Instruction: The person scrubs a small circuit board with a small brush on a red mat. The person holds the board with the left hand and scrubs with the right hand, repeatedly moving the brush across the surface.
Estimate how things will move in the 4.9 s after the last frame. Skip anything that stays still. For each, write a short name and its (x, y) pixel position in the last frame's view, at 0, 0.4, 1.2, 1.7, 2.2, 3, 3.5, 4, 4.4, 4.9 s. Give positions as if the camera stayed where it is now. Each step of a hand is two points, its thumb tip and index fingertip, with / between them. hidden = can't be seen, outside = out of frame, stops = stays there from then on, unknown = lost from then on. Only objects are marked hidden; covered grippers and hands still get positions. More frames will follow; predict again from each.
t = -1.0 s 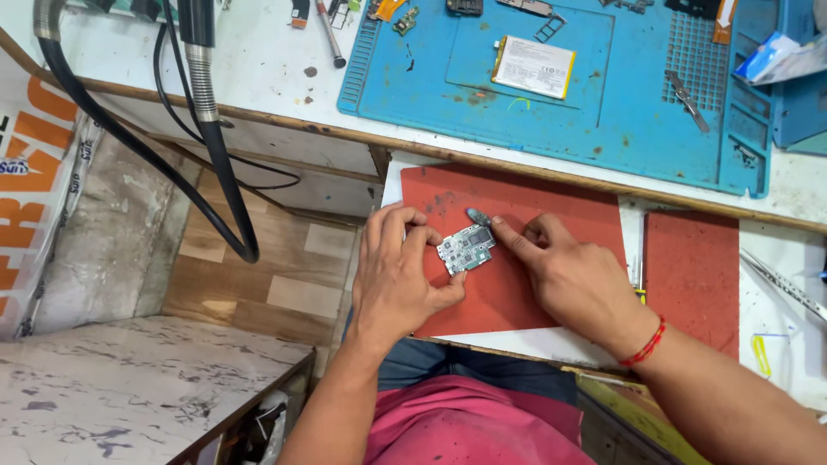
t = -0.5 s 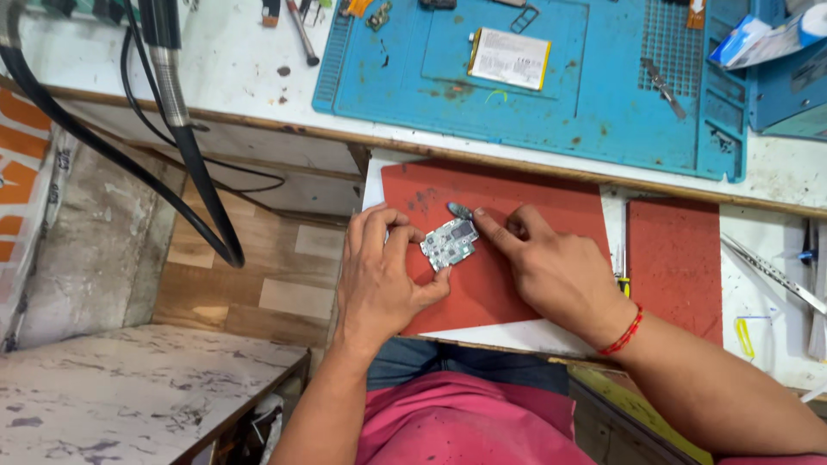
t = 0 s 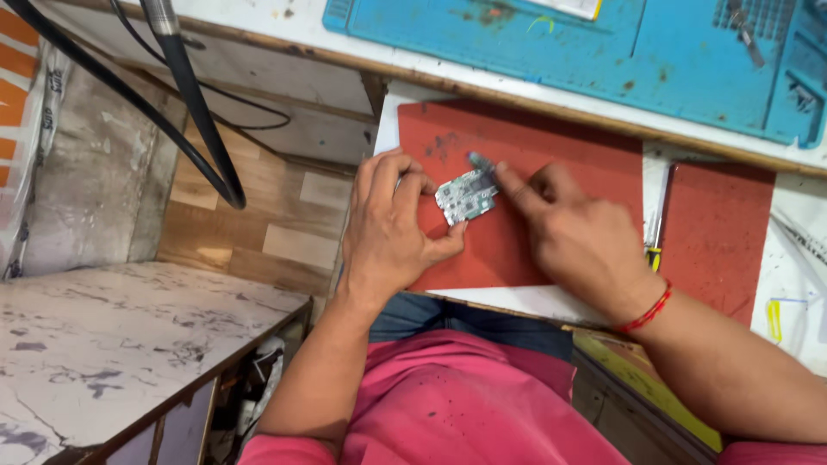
small scrubbing brush: (481, 163) (443, 211) (441, 208) (453, 202) (450, 199) (443, 202) (482, 166) (471, 200) (489, 178) (487, 185)
small circuit board: (467, 196) (460, 194) (459, 193) (456, 190) (454, 187) (453, 190) (451, 190) (458, 202) stops
right hand: (528, 233)/(484, 189) (521, 237)/(474, 196) (519, 231)/(476, 190) (522, 226)/(482, 182) (522, 226)/(481, 180) (518, 232)/(474, 189) (527, 232)/(491, 181) (503, 261)/(477, 210) (504, 251)/(490, 204) (512, 262)/(488, 211)

